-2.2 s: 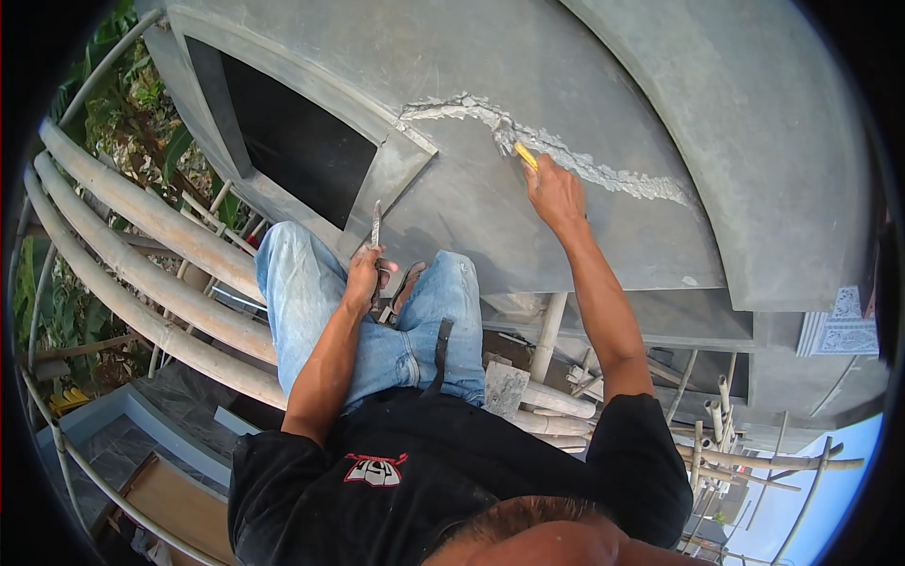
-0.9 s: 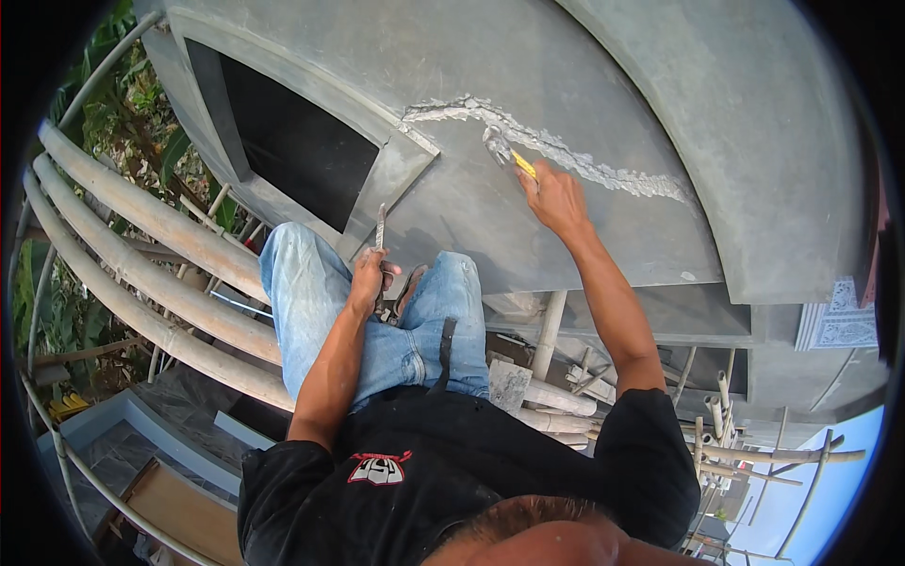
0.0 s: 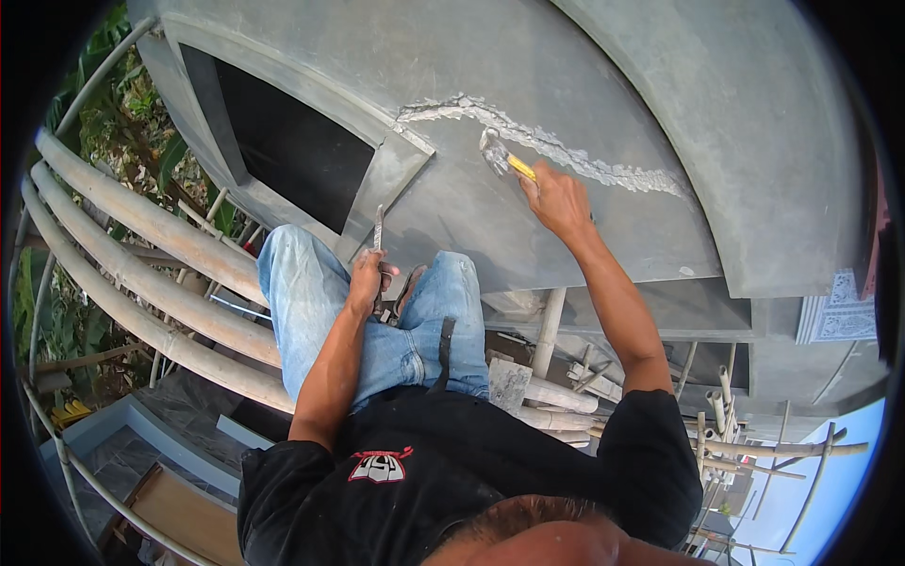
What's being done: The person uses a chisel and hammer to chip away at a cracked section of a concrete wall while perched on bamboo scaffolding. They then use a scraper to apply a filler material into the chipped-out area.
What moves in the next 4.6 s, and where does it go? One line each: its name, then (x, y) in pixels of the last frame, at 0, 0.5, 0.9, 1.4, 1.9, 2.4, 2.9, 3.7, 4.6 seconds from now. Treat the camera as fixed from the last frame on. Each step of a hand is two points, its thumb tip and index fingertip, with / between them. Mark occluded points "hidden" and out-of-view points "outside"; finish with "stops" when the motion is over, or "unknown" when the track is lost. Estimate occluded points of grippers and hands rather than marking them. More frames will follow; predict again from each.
claw hammer with yellow handle: (525, 170) (536, 154) (521, 163) (525, 150) (520, 148) (519, 175) (524, 173) (541, 160) (534, 170)
right hand: (524, 179)/(542, 178) (528, 169)/(545, 170) (519, 171)/(538, 172) (520, 158)/(540, 161) (511, 154)/(529, 161) (513, 181)/(530, 179) (524, 175)/(543, 177) (534, 167)/(551, 168) (532, 179)/(548, 179)

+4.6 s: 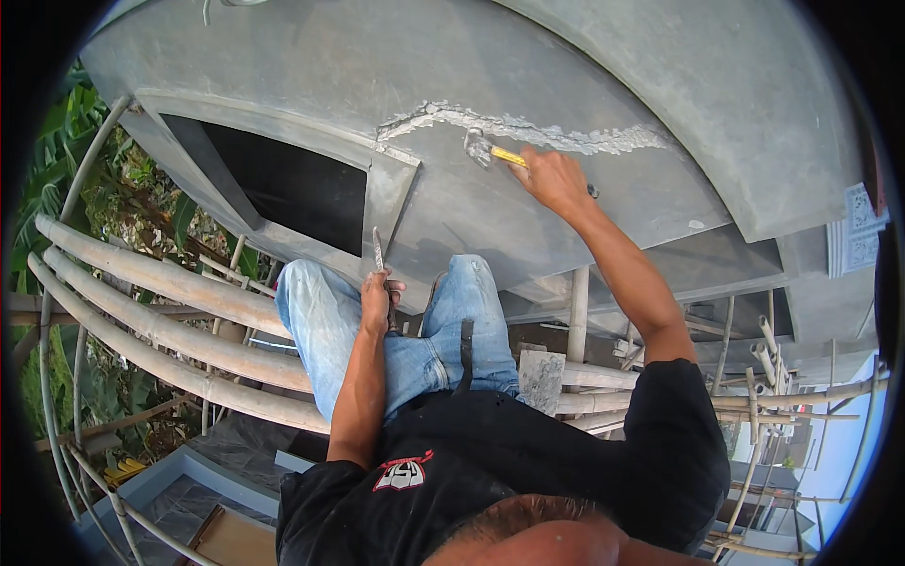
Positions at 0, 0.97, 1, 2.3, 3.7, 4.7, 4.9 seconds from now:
claw hammer with yellow handle: (515, 158) (521, 181) (522, 181) (541, 149) (540, 189) (502, 170) (478, 170)
steel chisel: (383, 276) (383, 276) (383, 276) hidden (385, 277) (375, 282) (365, 287)
right hand: (514, 167)/(531, 164) (518, 186)/(538, 178) (522, 179)/(542, 173) (529, 162)/(549, 158) (519, 183)/(533, 201) (498, 163)/(471, 184) (476, 157)/(452, 177)

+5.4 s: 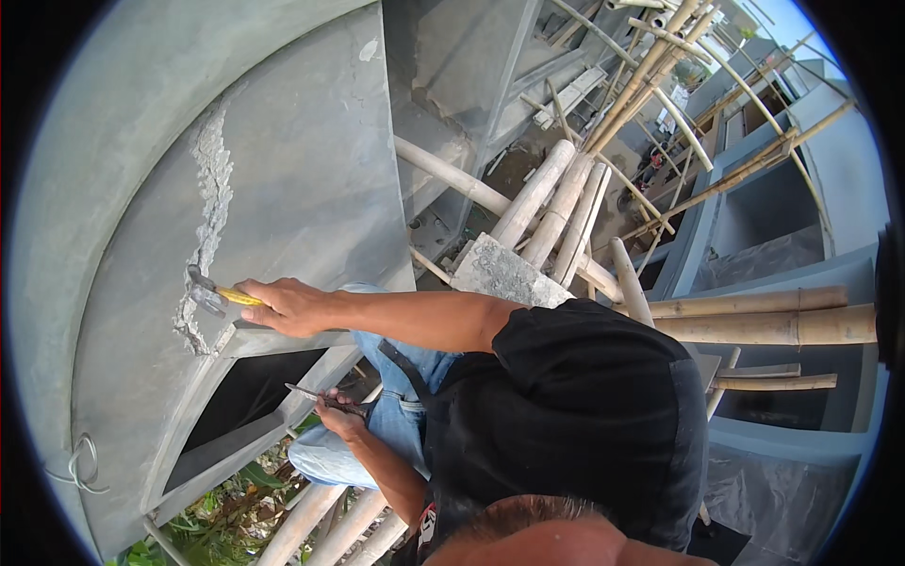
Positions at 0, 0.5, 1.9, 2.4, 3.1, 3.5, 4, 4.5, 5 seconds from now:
claw hammer with yellow handle: (249, 299) (269, 247) (243, 219) (259, 203) (334, 227) (379, 242) (394, 251) (404, 259) (426, 257)
steel chisel: (327, 400) (329, 388) (326, 384) (325, 385) (308, 355) (241, 309) stops
left hand: (317, 396)/(322, 389) (323, 390)/(328, 380) (320, 386)/(324, 375) (322, 386)/(325, 375) (303, 352)/(308, 342) (237, 304)/(245, 294) (241, 293)/(255, 292) (233, 293)/(244, 293) (236, 293)/(239, 285)
right hand: (251, 312)/(252, 299) (277, 255)/(284, 235) (250, 230)/(261, 200) (267, 212)/(275, 183) (328, 239)/(358, 237) (376, 254)/(402, 259) (392, 262)/(414, 268) (399, 265)/(419, 274) (421, 267)/(435, 275)

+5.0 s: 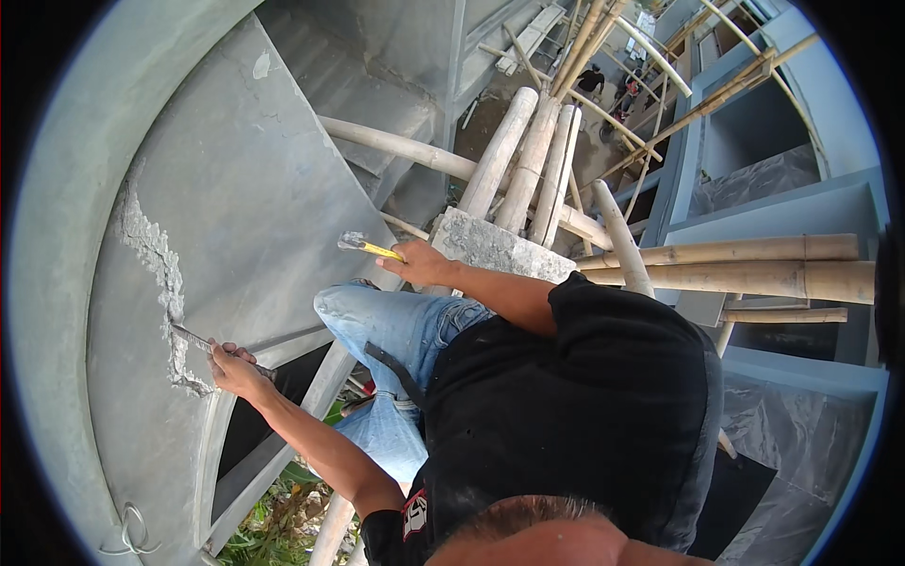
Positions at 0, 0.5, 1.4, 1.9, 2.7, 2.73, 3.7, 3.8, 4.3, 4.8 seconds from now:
claw hammer with yellow handle: (385, 252) (433, 231) (456, 225) (468, 233) (469, 234) (469, 233) (473, 227) stops
steel chisel: (223, 352) (232, 358) (233, 331) (196, 346) (198, 335) (198, 334) (195, 330) (193, 327) (191, 326) (209, 343)
left hand: (214, 347)/(216, 337) (225, 357)/(231, 352) (216, 330)/(220, 323) (180, 318)/(186, 328) (178, 314)/(182, 321) (178, 313)/(183, 320) (179, 307)/(183, 313) (180, 308)/(184, 313) (180, 311)/(185, 318) (201, 332)/(204, 330)
right hand: (380, 264)/(400, 266) (427, 241)/(446, 249) (451, 231)/(466, 238) (463, 237)/(478, 237) (465, 241)/(479, 232) (465, 240)/(479, 232) (468, 235)/(479, 226) stops

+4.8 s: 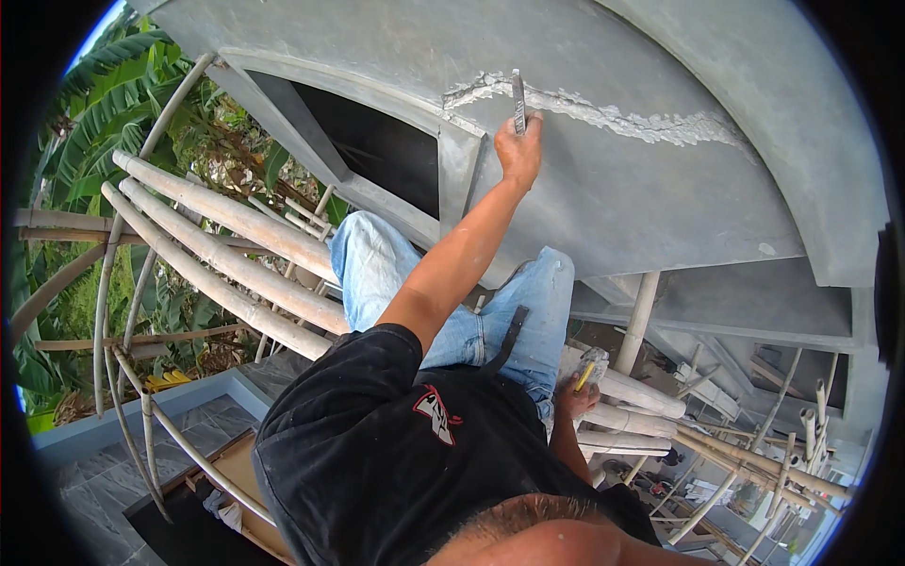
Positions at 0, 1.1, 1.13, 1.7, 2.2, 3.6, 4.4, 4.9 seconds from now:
claw hammer with yellow handle: (583, 378) (601, 379) (603, 379) (613, 360) (609, 301) (586, 301) (589, 318) (587, 319)
steel chisel: (519, 125) (495, 173) (494, 175) (456, 226) (448, 227) (447, 224) (455, 159) (460, 174)
left hand: (535, 120)/(531, 121) (500, 168)/(495, 144) (502, 173)/(498, 149) (471, 215)/(473, 214) (455, 209)/(458, 215) (446, 204)/(456, 211) (453, 138)/(462, 148) (461, 149)/(468, 160)
right hand: (575, 375)/(583, 383) (588, 380)/(595, 391) (589, 380)/(596, 392) (599, 358)/(600, 374) (598, 300)/(598, 313) (574, 299)/(575, 312) (577, 316)/(578, 332) (575, 316)/(576, 335)

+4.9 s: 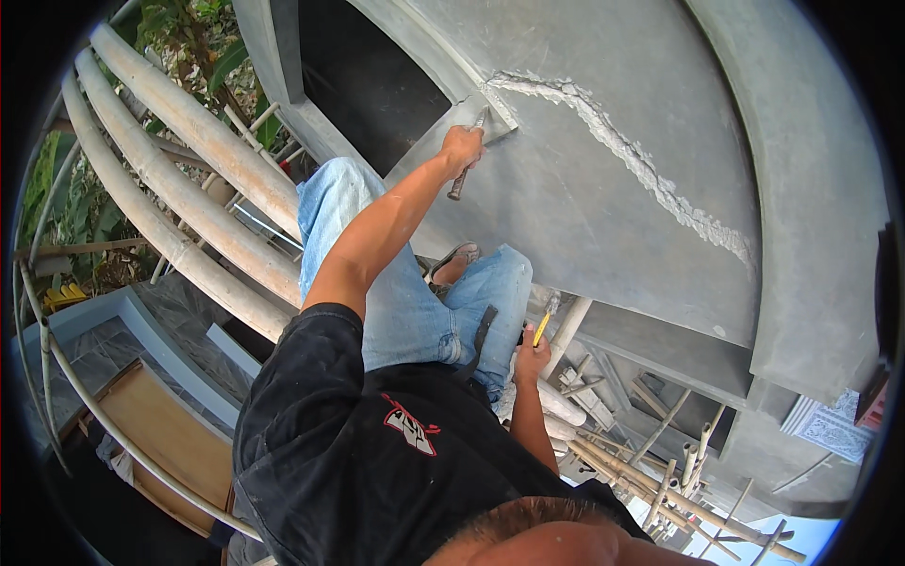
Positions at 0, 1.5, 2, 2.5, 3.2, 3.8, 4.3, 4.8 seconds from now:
claw hammer with yellow handle: (540, 330) (535, 328) (529, 329) (528, 331) (530, 332) (536, 327) (529, 287) (495, 241)
steel chisel: (468, 151) (462, 137) (449, 102) (465, 133) (455, 139) (461, 146) stops
left hand: (481, 127)/(483, 141) (476, 109)/(473, 116) (461, 103)/(454, 100) (477, 134)/(473, 122) (472, 126)/(465, 121) (465, 133)/(474, 138) stops
right hand: (530, 325)/(526, 342) (524, 326)/(524, 342) (521, 325)/(520, 339) (519, 327)/(517, 342) (522, 329)/(518, 345) (527, 325)/(525, 341) (516, 287)/(524, 298) (486, 245)/(507, 255)

